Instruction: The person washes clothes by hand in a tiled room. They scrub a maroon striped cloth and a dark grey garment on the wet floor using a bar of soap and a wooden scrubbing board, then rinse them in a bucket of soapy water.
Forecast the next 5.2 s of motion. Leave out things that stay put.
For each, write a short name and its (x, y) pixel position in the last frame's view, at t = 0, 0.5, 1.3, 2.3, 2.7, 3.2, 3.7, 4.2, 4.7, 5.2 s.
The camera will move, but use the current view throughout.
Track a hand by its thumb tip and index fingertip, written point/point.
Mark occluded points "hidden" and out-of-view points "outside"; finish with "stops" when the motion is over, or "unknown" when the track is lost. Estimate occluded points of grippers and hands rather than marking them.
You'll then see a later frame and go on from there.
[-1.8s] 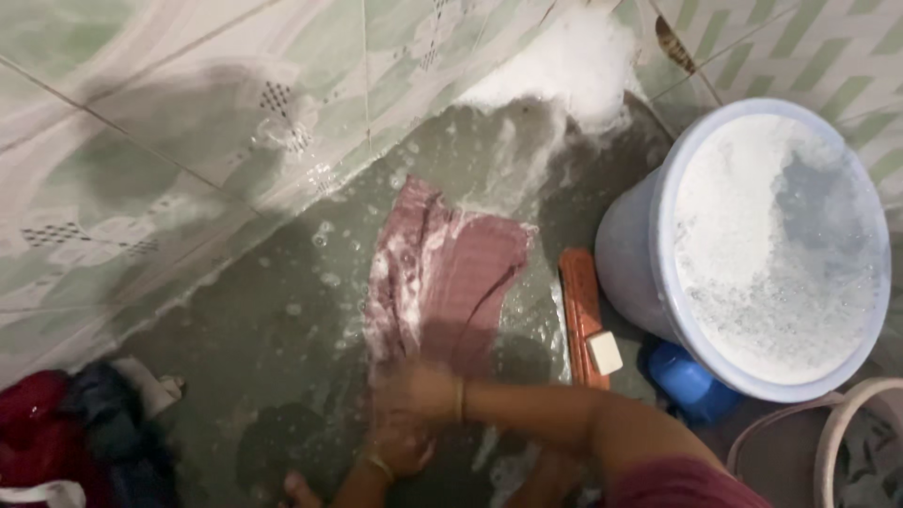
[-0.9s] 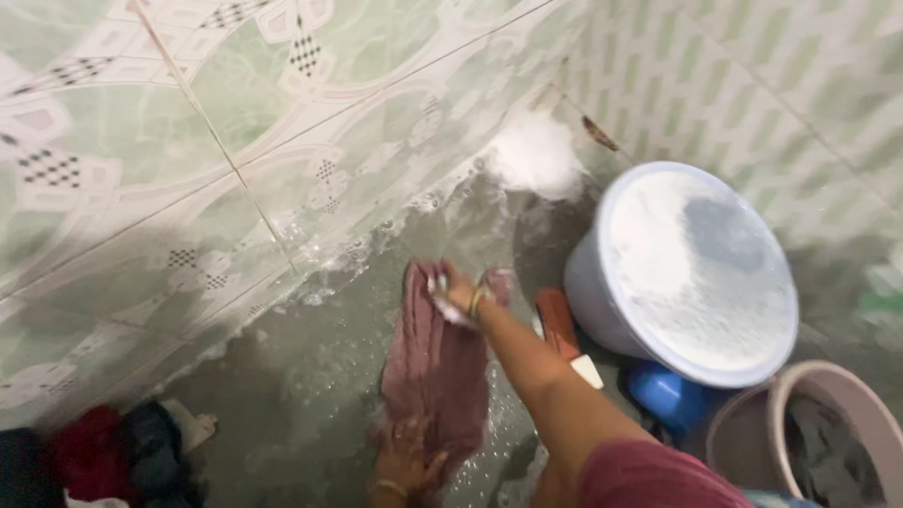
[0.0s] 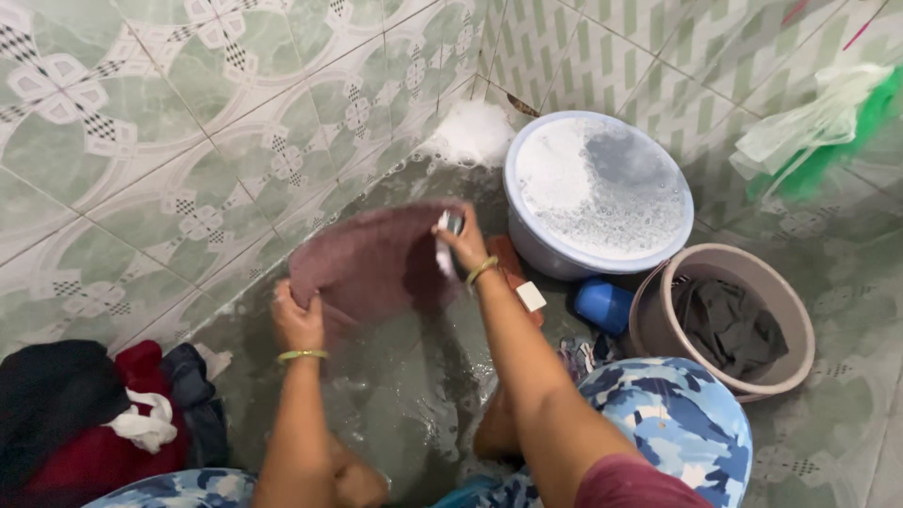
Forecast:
white soap bar: (531, 296) (531, 296) (531, 296) (402, 311) (398, 259) (371, 289) (340, 315) (342, 319) (390, 293) (427, 279)
grey oval scrub brush: (447, 240) (488, 309) (491, 333) stops
left hand: (318, 291)/(295, 279) (415, 376)/(403, 357) (403, 367)/(404, 358) (389, 370)/(369, 347) stops
right hand: (432, 229)/(449, 206) (470, 300)/(496, 290) (492, 215)/(507, 190) (397, 283)/(399, 278) (373, 262)/(378, 257) (369, 278)/(370, 279) (333, 298)/(328, 293) (343, 298)/(340, 284) (389, 268)/(386, 262) (421, 261)/(417, 241)

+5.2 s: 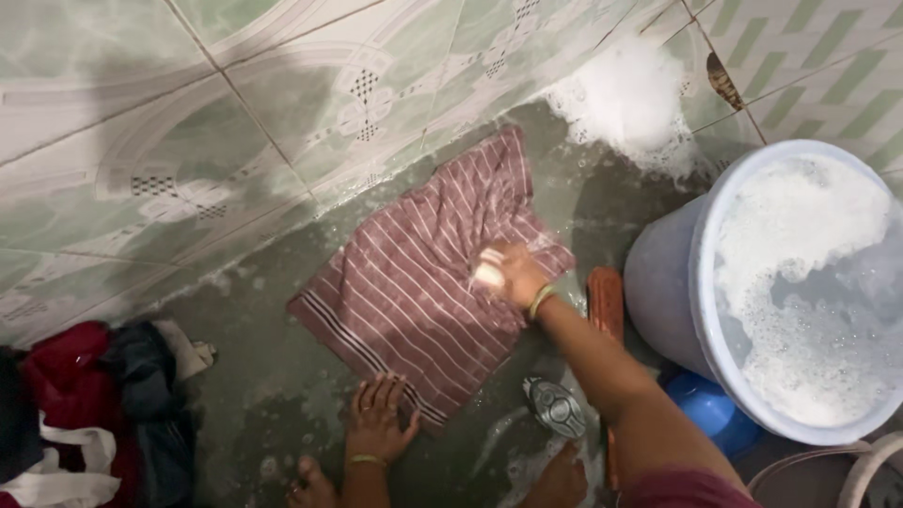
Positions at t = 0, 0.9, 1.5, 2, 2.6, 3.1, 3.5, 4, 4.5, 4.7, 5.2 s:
maroon striped cloth: (430, 275) (444, 267) (437, 287) (432, 287) (429, 290) (457, 280) (502, 228) (512, 207) (470, 277) stops
white soap bar: (490, 270) (411, 362) (491, 294) (483, 333) (595, 349) (617, 370) stops
grey oval scrub brush: (555, 406) (555, 406) (555, 406) (555, 406) (555, 406) (520, 357) (523, 346) (524, 346) (527, 318) (480, 330) (423, 431)
left hand: (417, 411)/(403, 376) (420, 408)/(398, 375) (417, 413)/(385, 367) (415, 410)/(384, 366) (410, 405)/(382, 361) (441, 385)/(414, 348) (526, 278)/(517, 236) (491, 298)/(489, 279) (427, 478)/(442, 421) (421, 490)/(440, 431) (417, 494)/(437, 434)
right hand: (498, 260)/(504, 232) (427, 354)/(418, 331) (464, 320)/(478, 302) (471, 351)/(483, 339) (580, 354)/(615, 338) (505, 356)/(540, 336) (513, 351)/(548, 328) (512, 348)/(546, 325) (510, 321)/(545, 298) (469, 354)/(469, 332) (461, 342)/(440, 320)

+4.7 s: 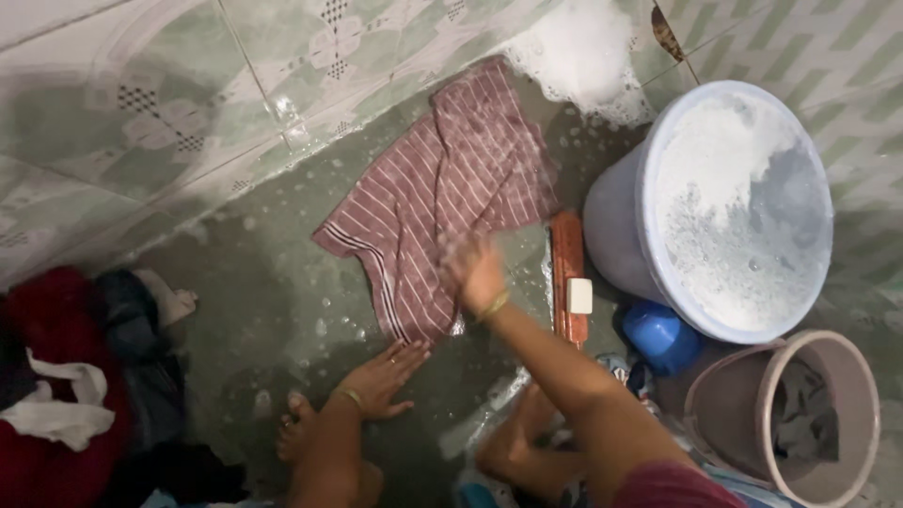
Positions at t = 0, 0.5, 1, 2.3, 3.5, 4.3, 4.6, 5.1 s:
maroon striped cloth: (440, 200) (443, 208) (445, 195) (442, 215) (465, 228) (446, 265) stops
grey oval scrub brush: (457, 261) (407, 357) (395, 324) (451, 150) (515, 270) (513, 197) (530, 198) (492, 173)
left hand: (409, 407)/(424, 354) (405, 411)/(421, 357) (404, 409)/(415, 361) (412, 389)/(432, 352) (424, 346)/(422, 331) (414, 387)/(414, 376) (415, 388)/(418, 376) (418, 382)/(424, 370)
right hand: (448, 282)/(448, 261) (440, 272)/(419, 252) (411, 271)/(406, 260) (440, 150)/(474, 122) (502, 272)/(532, 252) (495, 222)/(494, 203) (498, 218)/(503, 193) (466, 205)/(464, 180)

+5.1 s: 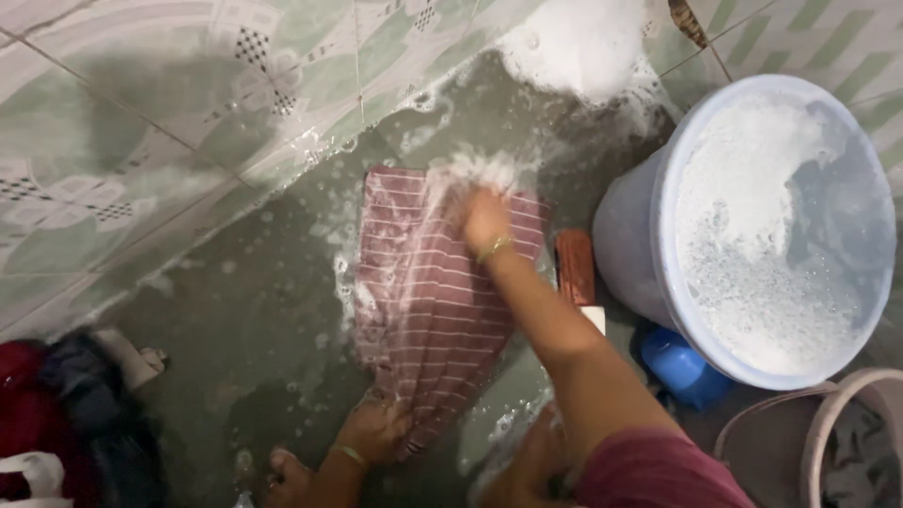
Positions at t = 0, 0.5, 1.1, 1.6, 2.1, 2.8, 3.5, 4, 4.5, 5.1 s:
maroon striped cloth: (437, 296) (437, 298) (431, 295) (420, 284) (439, 303) (437, 361) (397, 302) (426, 290) (402, 302) (402, 302)
white soap bar: (594, 319) (594, 319) (594, 319) (594, 319) (586, 346) (641, 467) stops
grey oval scrub brush: (470, 202) (442, 189) (437, 138) (599, 360) (611, 425) stops
wooden washing paddle: (576, 277) (576, 277) (576, 277) (576, 277) (576, 277) (564, 301) (429, 290) outside outside outside
left hand: (404, 431)/(411, 417) (405, 432)/(413, 414) (404, 429)/(404, 415) (387, 413)/(393, 379) (404, 412)/(417, 377) (443, 362)/(428, 341) (369, 284)/(330, 262) (451, 276)/(429, 236) (398, 366)/(344, 300) (393, 370)/(346, 296)
right hand: (445, 237)/(441, 210) (412, 202)/(426, 181) (434, 127)/(444, 101) (574, 335)/(615, 326) (556, 337)/(583, 315) (558, 366)/(579, 359) (446, 367)/(444, 354) (887, 402)/(830, 343) (775, 319)/(781, 264) (649, 271)/(649, 225)

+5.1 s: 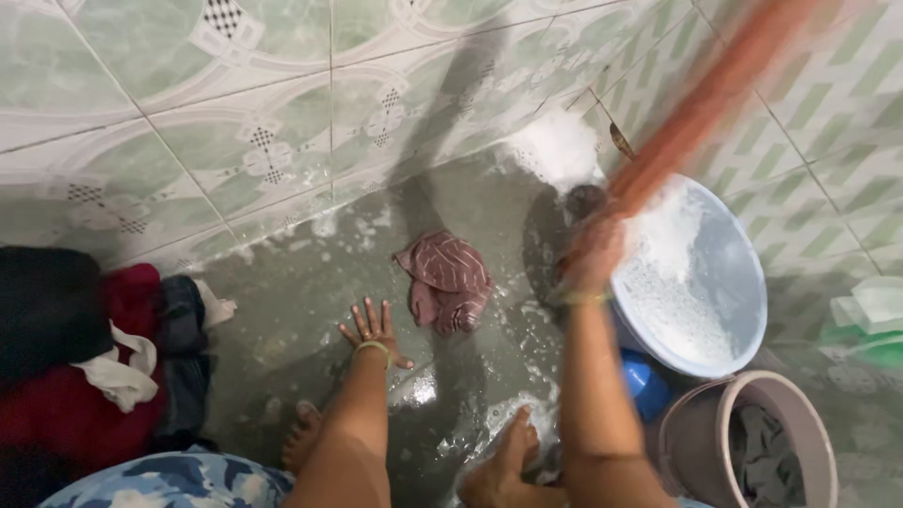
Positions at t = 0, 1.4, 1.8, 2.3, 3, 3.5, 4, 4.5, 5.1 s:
maroon striped cloth: (446, 281) (446, 281) (446, 281) (472, 267) (478, 274) stops
wooden washing paddle: (713, 96) (814, 173) (466, 297) (803, 339) (813, 341) (859, 197) (494, 174) (470, 281) (749, 304)
left hand: (413, 368)/(383, 301) (416, 359)/(383, 298) (431, 314)/(400, 276) (480, 280)/(476, 253) (427, 380)/(394, 315) (424, 372)/(392, 310) stops
right hand: (613, 243)/(612, 224) (700, 226)/(676, 203) (472, 348)/(469, 361) (675, 321)/(668, 274) (676, 294)/(649, 266) (742, 232)/(710, 204) (514, 284)/(517, 292) (496, 337)/(485, 336) (606, 337)/(591, 307)

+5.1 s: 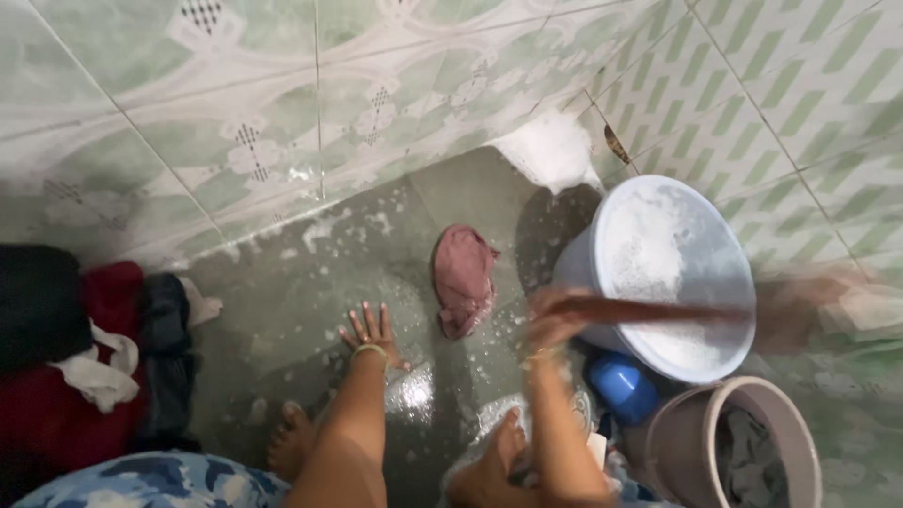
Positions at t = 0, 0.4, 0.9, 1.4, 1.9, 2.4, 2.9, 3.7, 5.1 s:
maroon striped cloth: (464, 279) (464, 279) (482, 273) (767, 264) (770, 293) (751, 309) (719, 301) (777, 298) (791, 311)
wooden washing paddle: (734, 316) (494, 278) (532, 289) stops
left hand: (408, 368)/(379, 305) (406, 366)/(377, 303) (404, 367)/(377, 300) (397, 355)/(370, 289) (625, 317)/(642, 284) (626, 286)/(620, 267) (621, 301)/(625, 284) (659, 280)/(665, 266) (688, 259)/(685, 254)
right hand: (590, 346)/(577, 315) (488, 340)/(497, 356) (462, 284)/(479, 279) (726, 217)/(730, 211) (648, 310)/(655, 308) (706, 297)/(711, 294) (631, 307)/(646, 290) (654, 305)/(673, 290) (668, 299)/(698, 282)

